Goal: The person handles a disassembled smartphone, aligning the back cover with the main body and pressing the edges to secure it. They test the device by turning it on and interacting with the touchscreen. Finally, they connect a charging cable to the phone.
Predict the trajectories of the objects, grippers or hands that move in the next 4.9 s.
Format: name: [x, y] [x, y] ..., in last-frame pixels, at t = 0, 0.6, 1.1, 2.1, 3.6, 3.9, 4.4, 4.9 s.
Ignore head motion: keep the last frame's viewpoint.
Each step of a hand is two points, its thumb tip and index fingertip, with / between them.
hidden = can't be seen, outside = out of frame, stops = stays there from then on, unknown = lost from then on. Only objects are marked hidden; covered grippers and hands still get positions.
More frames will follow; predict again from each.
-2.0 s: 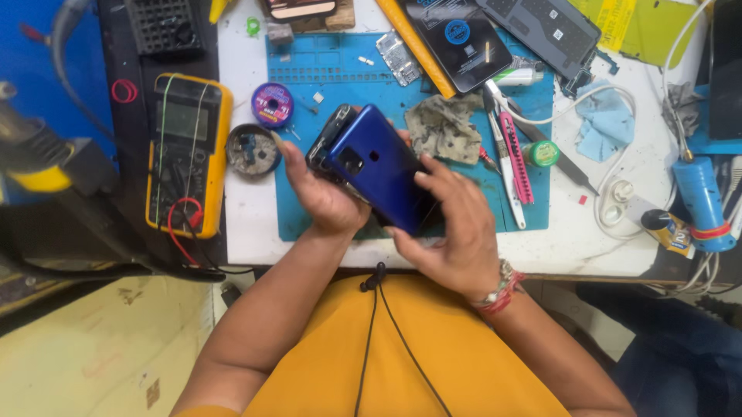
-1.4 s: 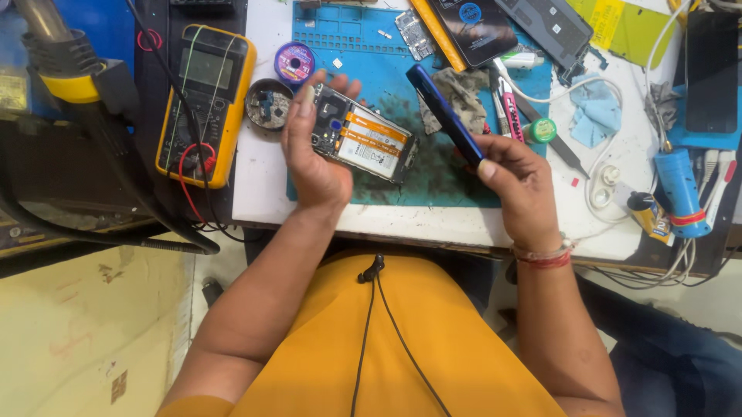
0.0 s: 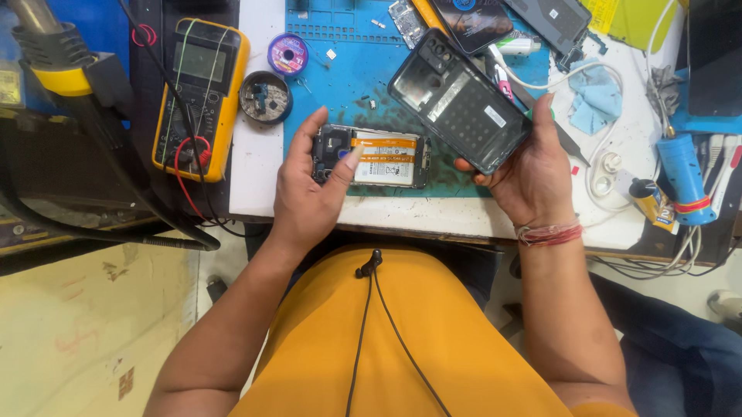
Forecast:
blue phone back cover: [460, 102] [443, 131] [403, 198] [445, 151] [328, 156] [200, 151] [210, 154] [242, 163]
smartphone body with exposed battery: [371, 158] [369, 160] [365, 154] [365, 154] [365, 154] [363, 162] [447, 68] [454, 76]
yellow multimeter: [199, 101] [199, 101] [199, 101] [166, 85] [160, 92] stops
left hand: [353, 159]/[328, 115] [358, 160]/[324, 118] [352, 161]/[355, 154] [181, 144]/[182, 144] [324, 191]/[333, 116] [194, 185]/[212, 109] [199, 181]/[229, 113] [227, 197]/[263, 121]
right hand: [553, 96]/[476, 98] [518, 107]/[481, 124] [467, 143]/[449, 170] [521, 119]/[486, 129] [414, 142]/[380, 176] [372, 200]/[377, 134] [461, 82]/[453, 95] [495, 80]/[436, 81]

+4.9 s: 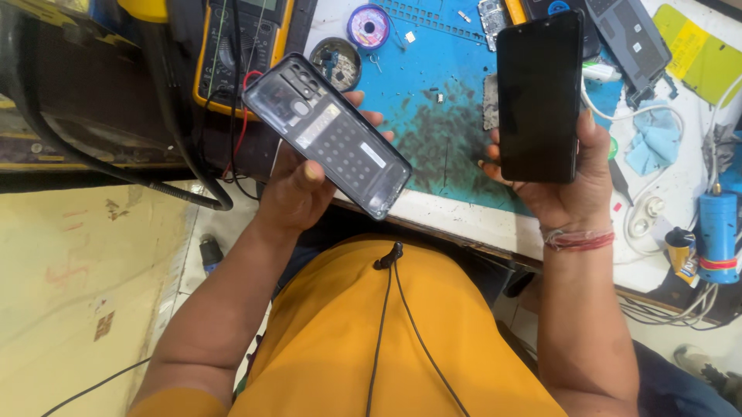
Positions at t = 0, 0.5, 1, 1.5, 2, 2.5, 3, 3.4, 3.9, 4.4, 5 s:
blue phone back cover: [327, 136] [340, 136] [334, 130] [326, 133] [396, 179] [426, 186] [442, 197] [445, 203] [449, 209] [445, 210] [451, 204]
smartphone body with exposed battery: [539, 98] [505, 144] [515, 114] [416, 162] [411, 156] stops
tiny dark phone side button: hidden hidden hidden hidden hidden [506, 171] [507, 186] [504, 190] [463, 178] [460, 178] [459, 170]
left hand: [315, 170]/[349, 96] [326, 174]/[364, 100] [319, 168]/[361, 92] [307, 176]/[355, 95] [387, 212]/[418, 145] [437, 231]/[440, 155] [454, 251]/[455, 167] [458, 261]/[461, 173] [468, 284]/[458, 170] [469, 278]/[457, 168] [472, 264]/[457, 160]
right hand: [596, 115]/[518, 98] [552, 140]/[500, 143] [566, 106]/[516, 114] [413, 203]/[426, 166] [508, 174]/[516, 148] [515, 174]/[535, 155] [520, 188]/[533, 163] [516, 196]/[551, 177] [471, 189]/[516, 179] [469, 186]/[500, 176] [464, 180]/[491, 163]

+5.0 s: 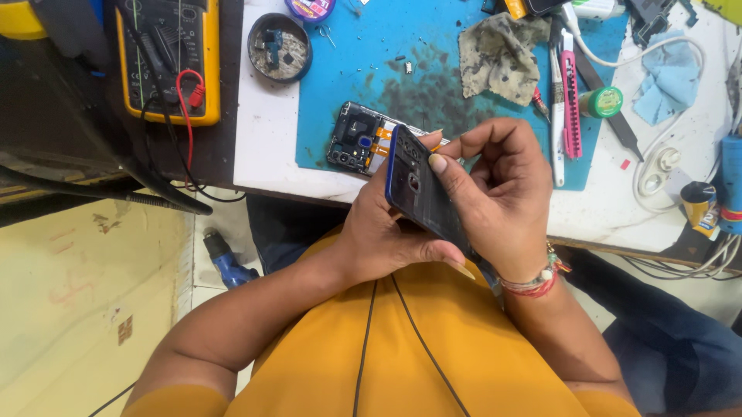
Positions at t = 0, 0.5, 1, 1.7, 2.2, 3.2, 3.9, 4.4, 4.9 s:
blue phone back cover: [424, 195] [423, 166] [424, 153] [426, 165] [423, 186] [428, 204] [430, 201] [428, 201] [429, 208]
tiny dark phone side button: [434, 152] [438, 131] hidden hidden hidden hidden hidden hidden hidden
left hand: [450, 262]/[431, 140] [448, 225]/[431, 122] [444, 198]/[429, 112] [450, 219]/[430, 121] [419, 215]/[419, 119] [437, 235]/[421, 144] [437, 241]/[421, 136] [432, 240]/[419, 139] [428, 238]/[428, 150]
right hand: [441, 162]/[470, 140] [448, 137]/[470, 117] [447, 132]/[467, 108] [442, 146]/[463, 120] [453, 161]/[473, 145] [447, 187]/[437, 174] [450, 183]/[443, 168] [457, 188]/[441, 173] [452, 200]/[448, 186]

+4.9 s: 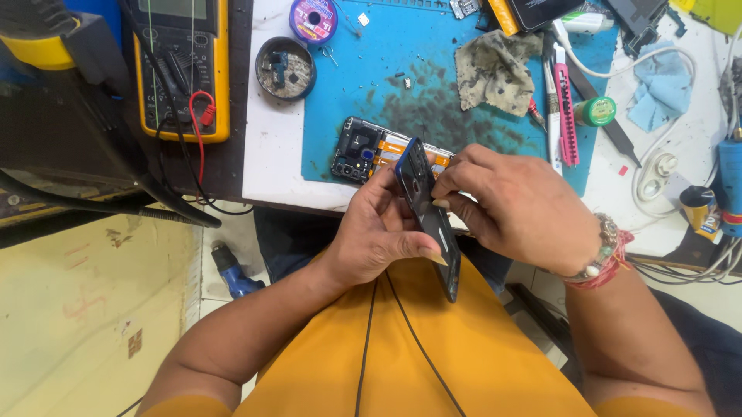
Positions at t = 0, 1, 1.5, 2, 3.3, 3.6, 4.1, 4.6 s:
left hand: [428, 244]/[427, 160] [426, 251]/[438, 156] [432, 253]/[432, 151] [427, 250]/[424, 147] [432, 262]/[424, 155] [440, 277]/[423, 167] stops
right hand: [451, 207]/[446, 193] [451, 198]/[464, 176] [462, 191]/[462, 179] [487, 175]/[477, 166] [445, 184]/[448, 174] [440, 184]/[445, 171] [439, 184]/[444, 178] [433, 185]/[432, 182]

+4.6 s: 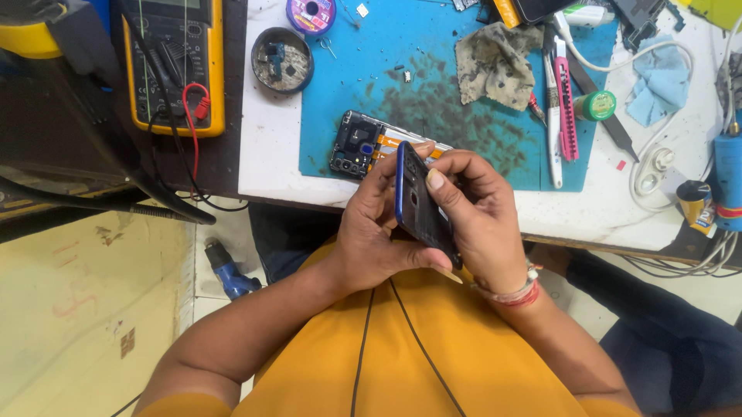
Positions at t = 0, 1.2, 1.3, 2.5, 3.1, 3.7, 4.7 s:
blue phone back cover: [425, 206] [430, 206] [430, 206] [431, 217] [425, 214] [256, 172] [307, 186]
smartphone body with exposed battery: [387, 149] [387, 149] [387, 149] [387, 149] [387, 149] [395, 153] [428, 142]
left hand: [438, 268]/[416, 156] [438, 260]/[419, 158] [438, 260]/[420, 155] [441, 273]/[415, 140] [436, 263]/[404, 128] [259, 210]/[208, 91] [299, 214]/[273, 105]
right hand: [432, 178]/[432, 175] [441, 177]/[436, 175] [440, 175]/[437, 174] [435, 164]/[448, 143] [449, 162]/[453, 145] [412, 196]/[431, 123] [447, 153]/[450, 144]

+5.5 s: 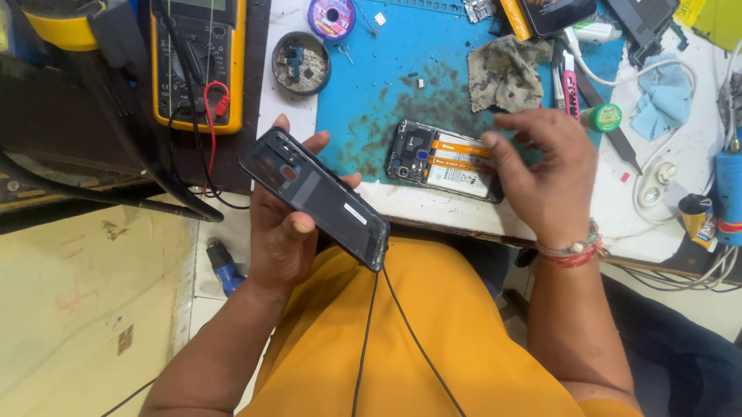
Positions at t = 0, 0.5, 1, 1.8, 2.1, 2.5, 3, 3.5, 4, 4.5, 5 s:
blue phone back cover: [315, 197] [318, 197] [331, 199] [384, 209] [383, 208] [383, 201] [383, 192] [427, 194] [431, 213] [429, 197] [442, 178]
smartphone body with exposed battery: [448, 161] [448, 161] [448, 159] [422, 171] [416, 176] [401, 193] [390, 185] [435, 191] [438, 209] [436, 183] [442, 174]
stained grey rag: [507, 74] [529, 70] [536, 88] stops
left hand: [307, 223]/[283, 121] [305, 225]/[286, 118] [319, 227]/[301, 120] [384, 237]/[369, 128] [386, 231]/[365, 127] [391, 223]/[361, 133] [397, 214]/[363, 127] [392, 176]/[403, 159] [424, 175]/[438, 168] [380, 148]/[391, 136] [402, 149]/[408, 118]
right hand: [485, 136]/[501, 118] [561, 76]/[565, 84] [449, 197]/[477, 131] [430, 186]/[450, 176] [423, 190]/[443, 180] [407, 210]/[412, 185] [403, 239]/[400, 179] [448, 214]/[440, 191] [455, 223]/[454, 199] [479, 212]/[479, 193] [507, 205]/[495, 194]

